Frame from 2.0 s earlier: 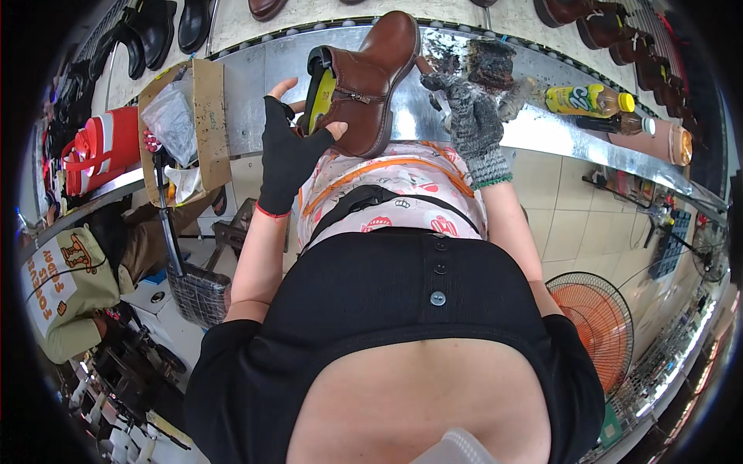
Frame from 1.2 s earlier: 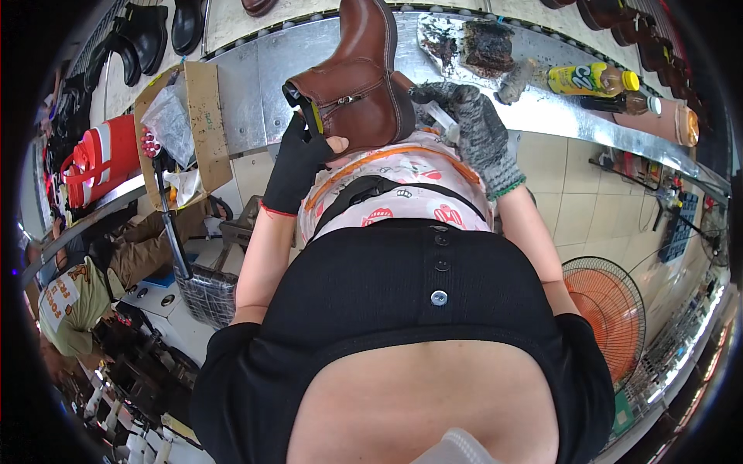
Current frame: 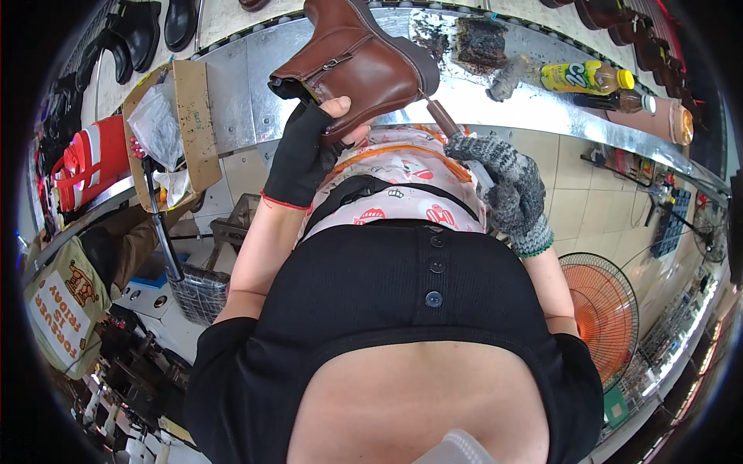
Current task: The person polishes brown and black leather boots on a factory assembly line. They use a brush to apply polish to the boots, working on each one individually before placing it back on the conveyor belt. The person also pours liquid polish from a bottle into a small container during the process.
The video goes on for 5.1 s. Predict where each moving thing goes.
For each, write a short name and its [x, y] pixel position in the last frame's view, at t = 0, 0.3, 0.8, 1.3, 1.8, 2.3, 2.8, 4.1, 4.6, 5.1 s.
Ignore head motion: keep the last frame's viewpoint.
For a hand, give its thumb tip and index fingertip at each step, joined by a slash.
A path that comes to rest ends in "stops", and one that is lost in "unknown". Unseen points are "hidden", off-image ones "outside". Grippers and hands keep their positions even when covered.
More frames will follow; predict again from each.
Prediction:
brown leather ankle boot: [360, 64] [351, 62] outside outside stops
brown leather ankle boot: hidden hidden outside outside outside outside [330, 55] [342, 42] stops
clear syringe applicator with brown tip: [462, 146] [486, 142] [470, 99] [468, 105] [470, 113] [475, 106] [471, 103] [508, 81] [487, 74] [481, 65]
left hand: [343, 101]/[345, 84] [322, 99]/[332, 80] outside outside outside outside [327, 58]/[300, 48] [180, 92]/[320, 63] [180, 94]/[317, 68] [178, 85]/[307, 62]
right hand: [474, 178]/[459, 147] [498, 145]/[492, 120] [463, 112]/[464, 98] [458, 117]/[462, 102] [457, 124]/[460, 108] [461, 117]/[466, 100] [461, 115]/[466, 100] [505, 119]/[505, 93] [473, 166]/[482, 85] [502, 133]/[477, 78]

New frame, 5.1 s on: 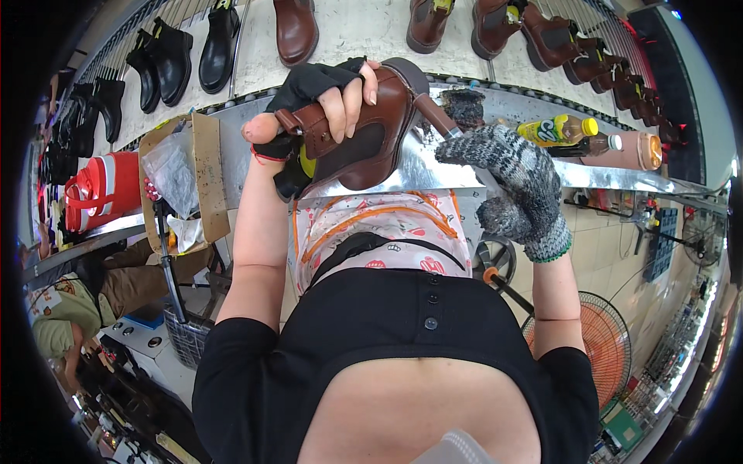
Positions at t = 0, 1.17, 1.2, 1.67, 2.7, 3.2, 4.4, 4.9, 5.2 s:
brown leather ankle boot: [354, 130] [305, 100] [305, 100] [309, 100] [326, 108] [347, 121] [349, 135] [357, 133] [362, 126]
clear syringe applicator with brown tip: [460, 144] [391, 132] [391, 134] [405, 156] [438, 139] [429, 125] [422, 159] [436, 185] [446, 195]
left hand: [221, 147]/[324, 140] [199, 63]/[253, 50] [199, 62]/[252, 50] [211, 52]/[249, 50] [278, 82]/[247, 74] [326, 138]/[281, 126] [335, 189]/[328, 166] [352, 180]/[340, 163] [359, 164]/[353, 152]
right hand: [478, 198]/[457, 154] [407, 153]/[390, 144] [408, 154]/[392, 145] [413, 156]/[397, 156] [447, 135]/[433, 132] [438, 123]/[423, 122] [429, 154]/[413, 150] [442, 187]/[430, 182] [454, 224]/[441, 198]

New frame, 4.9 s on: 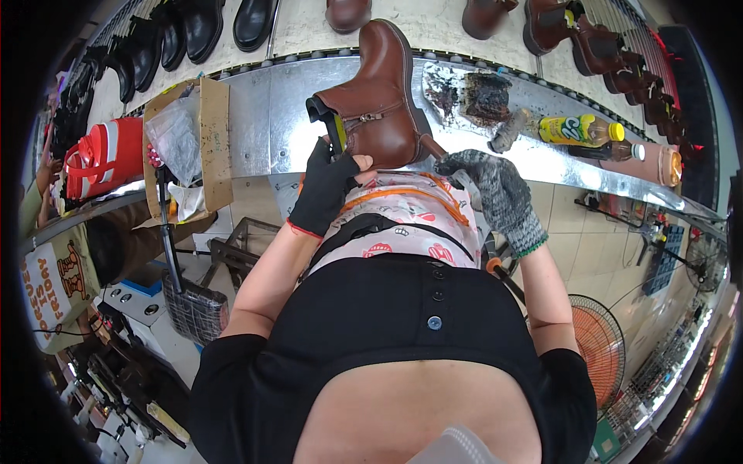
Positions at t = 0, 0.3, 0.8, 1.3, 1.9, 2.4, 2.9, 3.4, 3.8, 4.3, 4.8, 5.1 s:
brown leather ankle boot: [374, 107] [380, 100] [373, 88] [416, 2] outside stops
brown leather ankle boot: [347, 14] [347, 14] [347, 14] [347, 14] [347, 14] outside [287, 79] [255, 147] [261, 152] [341, 98] [359, 104] [363, 107]
clear syringe applicator with brown tip: [453, 169] [463, 182] [485, 188] [493, 155] hidden hidden [482, 145] [490, 154] [484, 146] [500, 151] [501, 141] [491, 121]
left hand: [365, 156]/[353, 137] [374, 140]/[368, 127] [351, 124]/[361, 106] [406, 10]/[400, 5] outside outside [335, 63]/[317, 56] [323, 27]/[320, 21] [320, 12]/[340, 39] [252, 100]/[328, 85] [246, 118]/[335, 105] [249, 120]/[338, 110]
right hand: [459, 173]/[447, 166] [468, 213]/[457, 184] [492, 203]/[491, 166] [475, 165]/[495, 145] [464, 157]/[475, 146] [463, 157]/[474, 145] [464, 150]/[470, 143] [475, 154]/[485, 142] [472, 159]/[492, 135] [501, 166]/[516, 147] [502, 162]/[502, 147] [492, 164]/[491, 127]

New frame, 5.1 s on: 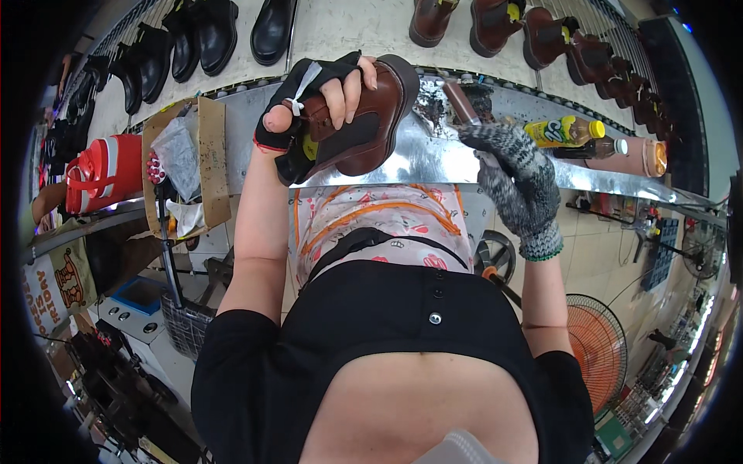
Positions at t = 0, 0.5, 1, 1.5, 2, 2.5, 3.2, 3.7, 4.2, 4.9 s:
brown leather ankle boot: [354, 121] [355, 119] [354, 118] [319, 97] [311, 91] [321, 95] [324, 95] [335, 105] [355, 126] [356, 139]
clear syringe applicator with brown tip: [474, 128] [450, 130] [445, 125] [393, 108] [389, 127] [403, 148] [421, 149] [440, 140] [429, 131] [415, 161]
left hand: [251, 132]/[332, 124] [240, 133]/[325, 126] [243, 126]/[328, 120] [223, 72]/[287, 70] [218, 44]/[267, 55] [236, 30]/[274, 40] [269, 48]/[261, 41] [296, 83]/[270, 77] [337, 144]/[298, 118] [341, 177]/[324, 155]
right hand: [476, 168]/[474, 134] [449, 190]/[441, 134] [457, 179]/[445, 133] [406, 151]/[393, 121] [404, 151]/[388, 138] [412, 152]/[394, 149] [435, 141]/[416, 143] [446, 151]/[444, 134] [439, 129]/[421, 129] [415, 163]/[407, 152]

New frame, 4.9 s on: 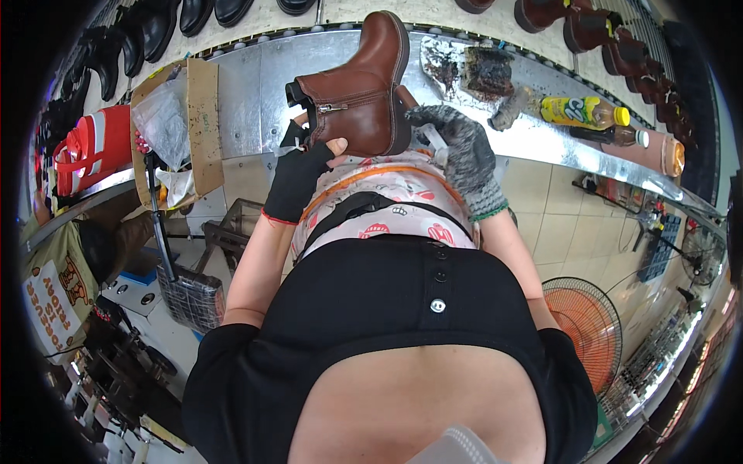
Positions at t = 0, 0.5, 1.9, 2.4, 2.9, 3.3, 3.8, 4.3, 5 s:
brown leather ankle boot: [360, 99] [367, 97] outside [423, 7] hidden hidden hidden hidden hidden
clear syringe applicator with brown tip: [425, 125] [447, 140] [490, 118] [498, 128] [352, 27] [165, 76] [161, 78] [285, 79] [352, 87]
left hand: [342, 140]/[324, 115] [363, 141]/[343, 111] outside outside [333, 18]/[370, 30] [170, 57]/[169, 61] [167, 68]/[155, 70] [303, 44]/[322, 57] [380, 72]/[374, 71]
right hand: [425, 127]/[416, 115] [456, 141]/[437, 130] [470, 129]/[476, 119] [479, 140]/[475, 133] [376, 75]/[395, 14] [335, 101]/[340, 53] [358, 117]/[352, 93] [383, 7]/outside [482, 0]/outside

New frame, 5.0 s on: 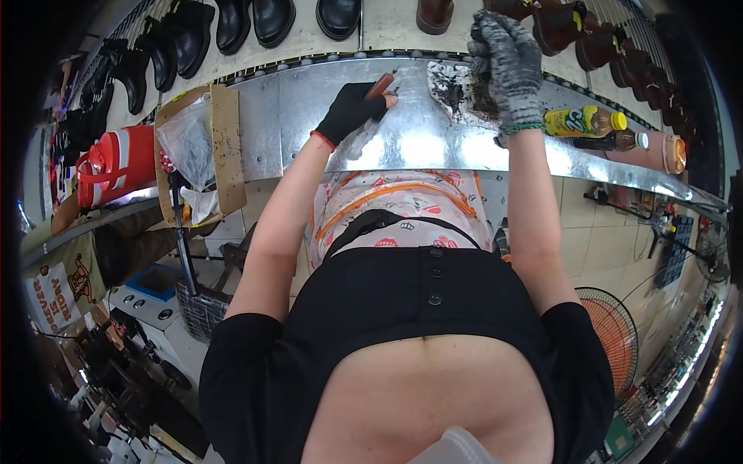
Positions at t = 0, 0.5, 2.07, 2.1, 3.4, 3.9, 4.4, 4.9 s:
clear syringe applicator with brown tip: [367, 114] [393, 116] [393, 95] [394, 97] [421, 79] [484, 180] [506, 263] [416, 61]
syringe of black polish: hidden hidden hidden hidden hidden hidden [510, 252] [423, 53]
left hand: [392, 99]/[387, 98] [408, 100]/[414, 67] [399, 109]/[399, 67] [400, 109]/[403, 70] [410, 112]/[415, 89] [475, 207]/[464, 160] [469, 293]/[478, 227] [427, 75]/[423, 59]
right hand: [479, 26]/[471, 21] [449, 61]/[440, 44] [433, 58]/[429, 44] [433, 58]/[426, 47] [439, 88]/[431, 89] [529, 206]/[517, 155] [482, 300]/[467, 271] [487, 116]/[488, 92]

